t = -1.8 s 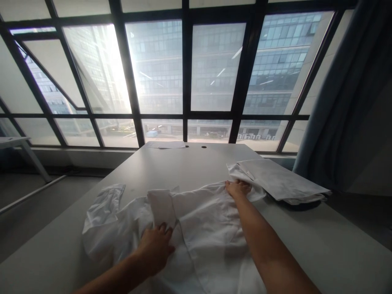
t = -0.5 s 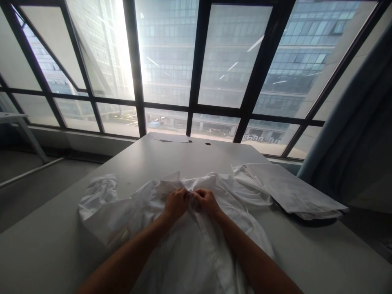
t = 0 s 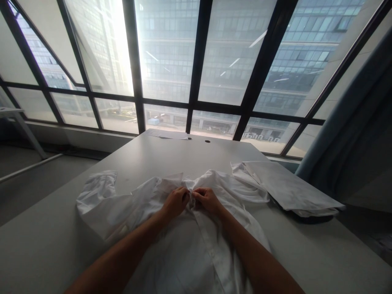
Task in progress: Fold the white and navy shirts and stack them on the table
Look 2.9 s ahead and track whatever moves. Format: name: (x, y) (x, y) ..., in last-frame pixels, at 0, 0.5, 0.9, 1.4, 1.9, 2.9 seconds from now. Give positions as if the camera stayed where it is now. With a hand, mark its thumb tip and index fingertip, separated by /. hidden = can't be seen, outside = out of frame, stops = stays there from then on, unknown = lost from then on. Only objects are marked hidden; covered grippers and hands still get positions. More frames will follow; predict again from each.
left hand: (188, 194)/(191, 197) (189, 196)/(190, 202) (177, 185)/(180, 186) (178, 171)/(180, 172) (195, 218)/(195, 224) (199, 217)/(198, 222)
right hand: (191, 193)/(192, 196) (189, 194)/(191, 198) (204, 182)/(202, 184) (194, 215)/(197, 212) unknown

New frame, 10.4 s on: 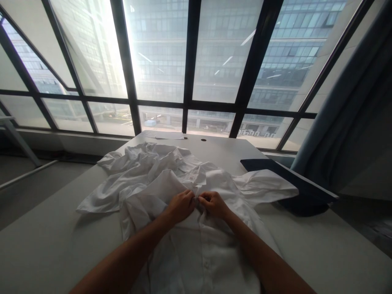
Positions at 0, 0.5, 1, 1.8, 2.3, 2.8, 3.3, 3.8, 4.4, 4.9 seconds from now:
white button-up shirt: (195, 231) (195, 233) (196, 232) (196, 233) (197, 231) (193, 219) (195, 217) (191, 216) (196, 246) (196, 257)
left hand: (194, 199)/(194, 203) (196, 200)/(195, 206) (195, 203)/(191, 206) (195, 209)/(194, 210) (196, 206)/(192, 207) (183, 187)/(185, 184) (186, 184)/(185, 183) (184, 161)/(187, 155) (185, 213)/(187, 198) (191, 228)/(196, 226)
right hand: (199, 198)/(199, 203) (198, 199)/(198, 204) (198, 198)/(200, 204) (197, 201)/(198, 207) (200, 204)/(204, 208) (203, 179)/(197, 173) (208, 165)/(206, 166) (203, 155)/(205, 146) (207, 210)/(206, 203) (202, 231)/(205, 230)

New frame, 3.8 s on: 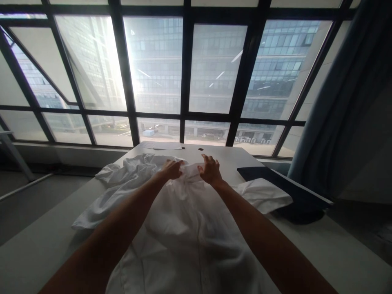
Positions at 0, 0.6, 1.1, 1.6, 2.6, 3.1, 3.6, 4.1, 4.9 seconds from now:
white button-up shirt: (190, 229) (195, 263) (196, 278) (196, 271) (203, 243) (173, 217) (156, 175) (148, 176) (148, 176)
navy shirt: (293, 196) (293, 196) (293, 196) (293, 196) (293, 196) (293, 196) (293, 196) (290, 189) (233, 265)
left hand: (182, 171)/(185, 165) (184, 226)/(185, 209) (190, 241)/(195, 239) (200, 239)/(200, 247) (155, 199)/(152, 185) (128, 163)/(129, 163) (147, 165)/(144, 155) (153, 197)/(153, 188) (175, 193)/(176, 186)
right hand: (200, 166)/(201, 157) (205, 222)/(205, 214) (201, 244)/(204, 243) (202, 238)/(204, 245) (236, 202)/(238, 197) (227, 178)/(226, 175) (204, 170)/(207, 164) (286, 182)/(285, 187) (243, 186)/(246, 203)

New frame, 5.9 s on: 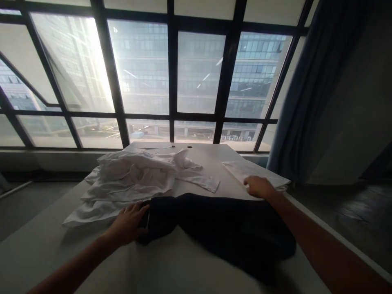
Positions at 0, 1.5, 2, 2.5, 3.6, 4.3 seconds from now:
navy shirt: (224, 229) (185, 234) (184, 233) (184, 234) (179, 234) (177, 230)
left hand: (143, 232)/(152, 208) (175, 199)/(175, 201) (179, 200)/(182, 204) (175, 205)/(174, 213) (167, 194)/(165, 191) (152, 173)/(151, 172)
right hand: (235, 191)/(233, 188) (183, 198)/(181, 200) (183, 198)/(185, 194) (192, 198)/(191, 196) (175, 185)/(179, 187) (183, 177)/(180, 175)

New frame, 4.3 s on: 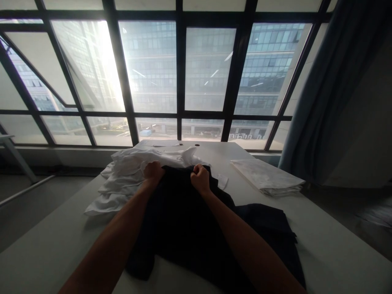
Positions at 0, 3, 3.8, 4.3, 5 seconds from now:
navy shirt: (187, 225) (153, 187) stops
white shirt with chest pocket: (268, 176) (199, 188) (188, 182) (198, 207) (189, 199)
left hand: (162, 169)/(161, 169) (190, 116)/(192, 112) (135, 146)/(138, 147) (170, 185)/(173, 181) unknown
right hand: (192, 174)/(189, 172) (191, 168)/(190, 157) unknown

